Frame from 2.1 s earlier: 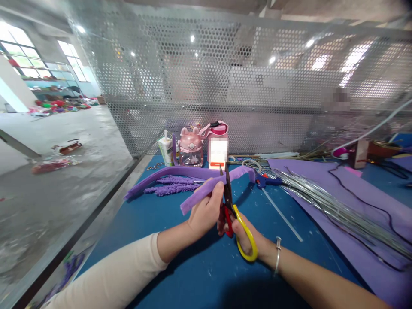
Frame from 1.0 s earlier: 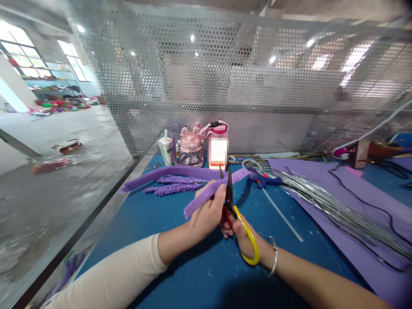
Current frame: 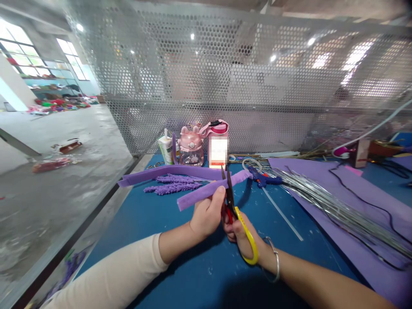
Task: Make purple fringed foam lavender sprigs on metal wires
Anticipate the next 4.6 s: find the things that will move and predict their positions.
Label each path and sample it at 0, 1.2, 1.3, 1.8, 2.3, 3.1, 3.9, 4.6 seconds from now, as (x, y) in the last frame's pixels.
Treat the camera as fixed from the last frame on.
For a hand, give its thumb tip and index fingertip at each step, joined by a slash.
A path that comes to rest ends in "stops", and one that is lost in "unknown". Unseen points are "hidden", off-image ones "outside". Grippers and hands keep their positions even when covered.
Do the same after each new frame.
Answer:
scissors with yellow and red handles: (234, 213) (234, 212) (234, 212) (234, 212) (234, 213) (238, 208) (236, 208) (253, 215)
short folded purple foam strip: (214, 186) (215, 183) (215, 184) (215, 185) (214, 186) (215, 183) (214, 177) (226, 209)
left hand: (220, 187)/(223, 206) (221, 184)/(227, 195) (221, 185)/(228, 198) (222, 185)/(226, 203) (220, 187)/(222, 207) (215, 187)/(215, 197) (207, 177)/(210, 190) (227, 218)/(233, 214)
right hand: (235, 224)/(226, 224) (237, 228)/(205, 209) (237, 228)/(209, 212) (238, 224)/(226, 225) (238, 225)/(226, 224) (240, 218)/(229, 218) (241, 225)/(225, 219) (258, 226)/(260, 236)

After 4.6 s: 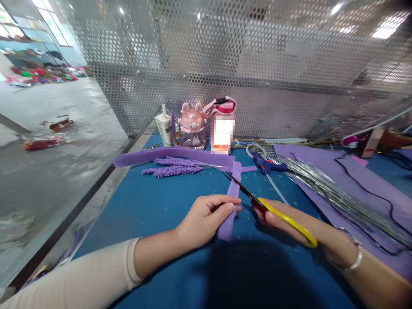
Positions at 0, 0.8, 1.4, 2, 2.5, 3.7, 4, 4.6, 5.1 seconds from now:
scissors with yellow and red handles: (261, 203) (258, 206) (252, 213) (250, 213) (249, 212) (254, 213) (255, 216) stops
short folded purple foam strip: (232, 196) (221, 196) (224, 195) (225, 197) (224, 196) (228, 196) (222, 193) (226, 199) (226, 198)
left hand: (234, 205)/(239, 201) (225, 198)/(229, 204) (226, 201)/(225, 215) (226, 204)/(225, 219) (225, 204)/(225, 219) (227, 207)/(232, 214) (224, 203)/(224, 213) (227, 210)/(226, 224) (227, 208)/(228, 219)
right hand: (266, 215)/(266, 223) (262, 223)/(264, 229) (250, 239)/(257, 221) (245, 236)/(256, 217) (243, 229)/(254, 218) (253, 243)/(259, 221) (254, 246)/(261, 228) (252, 256)/(259, 228) (254, 252)/(260, 228)

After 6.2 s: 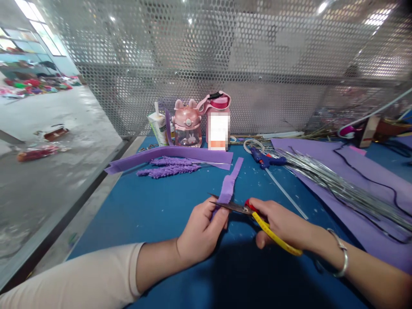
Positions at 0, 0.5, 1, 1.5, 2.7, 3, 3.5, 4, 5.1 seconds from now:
left hand: (226, 207)/(226, 222) (226, 206)/(225, 221) (223, 202)/(224, 221) (225, 201)/(227, 216) (225, 205)/(226, 223) (225, 204)/(227, 223) (224, 203)/(230, 212) (224, 202)/(227, 220) (225, 202)/(229, 217)
right hand: (252, 248)/(260, 220) (247, 235)/(256, 218) (244, 221)/(254, 216) (248, 236)/(258, 215) (246, 245)/(258, 219) (245, 239)/(258, 217) (246, 237)/(258, 216) (251, 249)/(256, 215) (245, 222)/(256, 215)

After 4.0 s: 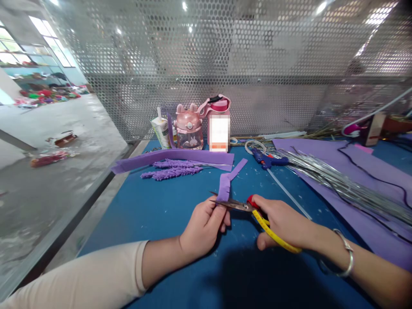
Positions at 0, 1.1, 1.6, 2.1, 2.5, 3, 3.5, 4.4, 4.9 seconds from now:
left hand: (225, 202)/(228, 220) (226, 202)/(230, 217) (229, 204)/(230, 210) (226, 203)/(227, 217) (228, 207)/(230, 224) (226, 202)/(229, 219) (225, 199)/(228, 210) (222, 198)/(226, 211) (227, 204)/(230, 217)
right hand: (253, 249)/(258, 216) (246, 222)/(258, 216) (248, 223)/(259, 214) (249, 240)/(257, 214) (252, 245)/(261, 217) (245, 230)/(257, 214) (244, 221)/(255, 211) (251, 239)/(258, 213) (257, 245)/(261, 217)

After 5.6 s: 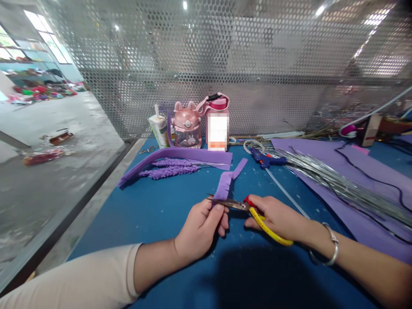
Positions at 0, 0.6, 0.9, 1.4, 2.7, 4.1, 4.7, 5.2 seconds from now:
right hand: (244, 223)/(254, 215) (250, 226)/(262, 222) (251, 226)/(263, 218) (255, 244)/(258, 217) (247, 228)/(258, 218) (249, 234)/(259, 217) (247, 221)/(257, 217) (248, 222)/(259, 217)

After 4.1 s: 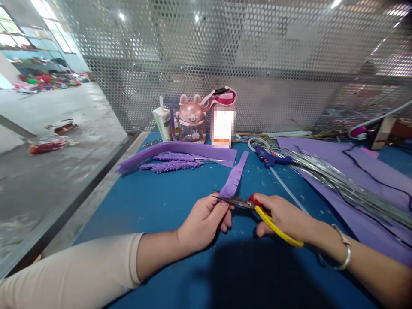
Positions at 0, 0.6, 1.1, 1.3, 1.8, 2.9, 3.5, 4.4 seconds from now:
scissors with yellow and red handles: (256, 208) (256, 207) (256, 205) (256, 204) (257, 206) (256, 206) (270, 204) (278, 190)
short folded purple foam strip: (229, 190) (229, 190) (227, 187) (227, 188) (221, 185) (226, 188) (220, 186) (241, 196)
left hand: (229, 200)/(233, 210) (229, 200)/(234, 211) (230, 200)/(233, 209) (228, 198)/(232, 209) (226, 195)/(228, 206) (229, 200)/(233, 209) (221, 191)/(226, 200) (237, 206)/(237, 219)
right hand: (251, 232)/(262, 215) (249, 218)/(259, 215) (250, 220)/(262, 215) (250, 224)/(262, 214) (254, 238)/(261, 213) (250, 221)/(261, 216) (278, 228)/(287, 219) (263, 201)/(260, 205)

